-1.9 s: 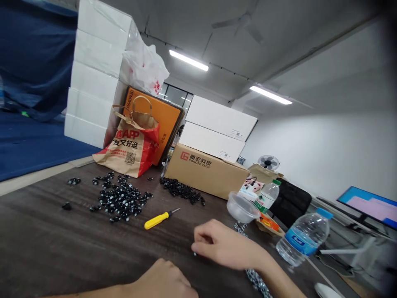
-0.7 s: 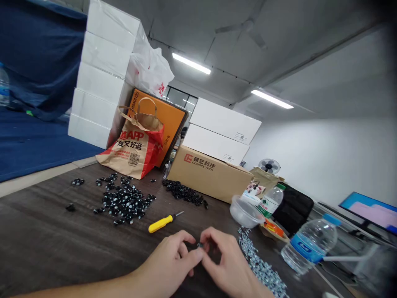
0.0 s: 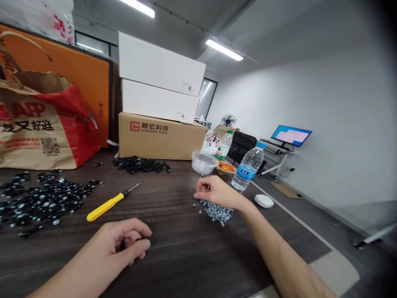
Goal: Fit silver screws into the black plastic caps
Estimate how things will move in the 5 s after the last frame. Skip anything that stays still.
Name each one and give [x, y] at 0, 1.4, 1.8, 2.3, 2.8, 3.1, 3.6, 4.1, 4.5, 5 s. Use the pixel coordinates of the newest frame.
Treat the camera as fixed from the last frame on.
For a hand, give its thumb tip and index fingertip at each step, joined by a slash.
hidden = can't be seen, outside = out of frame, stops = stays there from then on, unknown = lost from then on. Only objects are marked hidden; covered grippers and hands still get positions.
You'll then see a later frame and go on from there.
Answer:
black plastic cap: hidden [145, 225] [143, 229] [148, 229] [151, 237] [150, 238] [151, 239] [150, 238] [149, 241] [149, 243]
silver screw: hidden hidden [167, 216] [159, 226] [155, 233] [154, 236] stops
left hand: [152, 237]/[150, 239] [146, 222]/[146, 221] [147, 228]/[149, 222] [149, 228]/[150, 228] [152, 237]/[154, 234] [152, 241]/[152, 239] [150, 243]/[151, 243] [150, 239]/[156, 244] [150, 241]/[155, 247] [151, 243]/[155, 248]
right hand: [195, 195]/[201, 196] [181, 204]/[178, 207] [170, 214]/[167, 218] [155, 230]/[155, 228] [151, 240]/[155, 235] [150, 245]/[154, 241] [148, 247]/[153, 239] [148, 247]/[153, 241] [153, 244]/[151, 243] [152, 244]/[153, 251]

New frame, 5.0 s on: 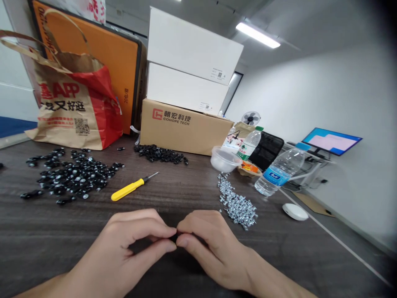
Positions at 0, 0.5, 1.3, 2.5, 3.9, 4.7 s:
black plastic cap: [174, 237] [173, 233] [174, 235] [173, 243] [173, 247] [170, 240]
left hand: [176, 237]/[180, 244] [178, 238]/[179, 239] [176, 238]/[181, 245] [175, 244]/[167, 261] [175, 248]/[168, 262] [174, 242]/[168, 258]
right hand: [179, 239]/[178, 246] [178, 236]/[175, 236] [176, 239]/[179, 245] [178, 237]/[187, 256] [179, 239]/[189, 258] [174, 241]/[183, 251]

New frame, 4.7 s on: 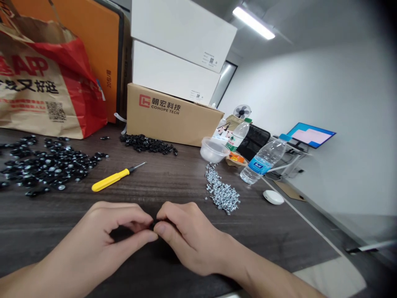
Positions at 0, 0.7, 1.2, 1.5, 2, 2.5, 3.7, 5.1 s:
black plastic cap: [153, 226] [153, 224] [158, 223] [161, 223] [154, 221] hidden [157, 218] [156, 210]
silver screw: hidden hidden hidden [162, 222] [149, 220] hidden hidden hidden
left hand: [156, 228]/[149, 243] [154, 226]/[145, 242] [153, 223]/[150, 232] [150, 228]/[156, 219] [153, 220]/[157, 225] [154, 211]/[157, 212] [156, 222]/[159, 217] [157, 213]/[155, 210]
right hand: [156, 226]/[164, 236] [155, 215]/[172, 236] [150, 219]/[162, 228] [152, 230]/[168, 230] [166, 203]/[173, 200] [207, 201]/[206, 199] [158, 225]/[161, 225] [157, 211]/[153, 208]

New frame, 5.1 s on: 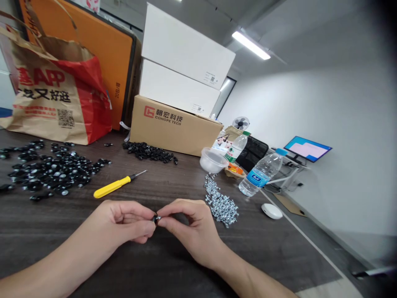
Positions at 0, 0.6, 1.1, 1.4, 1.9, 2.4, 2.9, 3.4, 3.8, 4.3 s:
black plastic cap: [156, 219] [154, 219] [154, 219] [154, 221] [154, 224] [154, 224] [154, 227] stops
silver screw: [159, 219] [158, 217] [159, 217] [158, 219] [160, 221] [161, 223] [162, 224] stops
left hand: [157, 223]/[154, 219] [156, 224]/[155, 217] [156, 224]/[155, 219] [159, 225]/[156, 223] [159, 229]/[157, 226] [160, 230]/[162, 230] [158, 238]/[162, 235] [159, 234]/[157, 245] stops
right hand: [157, 220]/[153, 217] [156, 218]/[156, 220] [155, 221]/[154, 217] [156, 220]/[154, 223] [158, 221]/[155, 234] [158, 225]/[161, 229] [159, 228]/[161, 231] [158, 229]/[163, 230] [159, 224]/[164, 245] [157, 230]/[164, 239]

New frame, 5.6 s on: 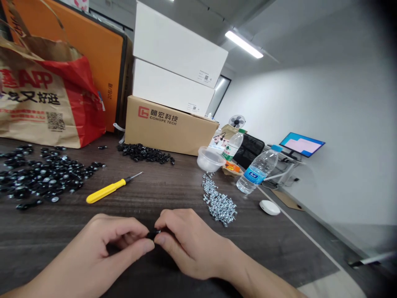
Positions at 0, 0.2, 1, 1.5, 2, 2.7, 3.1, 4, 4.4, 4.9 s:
black plastic cap: [153, 234] [150, 235] [152, 234] [151, 240] [149, 243] [150, 214] hidden hidden hidden hidden
silver screw: [159, 232] [159, 232] [157, 232] hidden hidden [153, 211] hidden hidden hidden hidden
black plastic cap: hidden hidden hidden hidden hidden hidden hidden [146, 221] [146, 236] [146, 231]
left hand: [151, 238]/[149, 249] [150, 239]/[147, 249] [153, 236]/[146, 254] [151, 239]/[142, 256] [145, 249]/[142, 257] [147, 290]/[132, 293] outside/[134, 294] [150, 220]/[146, 224] [153, 239]/[136, 243] [151, 238]/[156, 232]
right hand: [156, 237]/[158, 241] [157, 223]/[163, 251] [155, 237]/[161, 242] [155, 225]/[166, 251] [154, 235]/[165, 254] [143, 221]/[147, 218] [138, 142]/[135, 149] [137, 236]/[140, 222] [215, 173]/[216, 174] [215, 184]/[215, 184]

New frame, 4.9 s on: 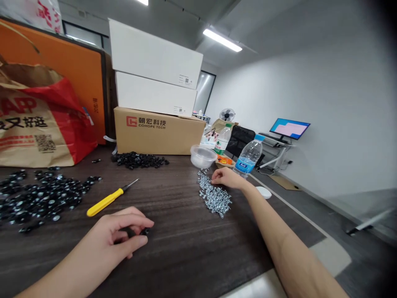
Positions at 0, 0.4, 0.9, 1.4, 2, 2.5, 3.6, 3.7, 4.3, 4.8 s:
black plastic cap: [145, 233] [146, 234] [146, 237] [145, 230] [143, 233] [143, 225] [138, 218] [141, 220] [147, 229] [146, 235]
left hand: [150, 237]/[155, 232] [150, 239]/[149, 233] [151, 243]/[151, 236] [150, 236]/[151, 226] [151, 236]/[150, 231] [150, 228]/[150, 214] [142, 209]/[140, 212] [142, 211]/[142, 214] [149, 230]/[148, 238] [149, 238]/[146, 234]
right hand: [209, 179]/[210, 179] [207, 178]/[208, 178] [208, 178]/[208, 178] [208, 178]/[208, 177] [208, 178]/[209, 176] [208, 176]/[209, 175] [198, 175]/[197, 176] [194, 178]/[191, 179] [148, 242]/[149, 234] [147, 243]/[147, 236]

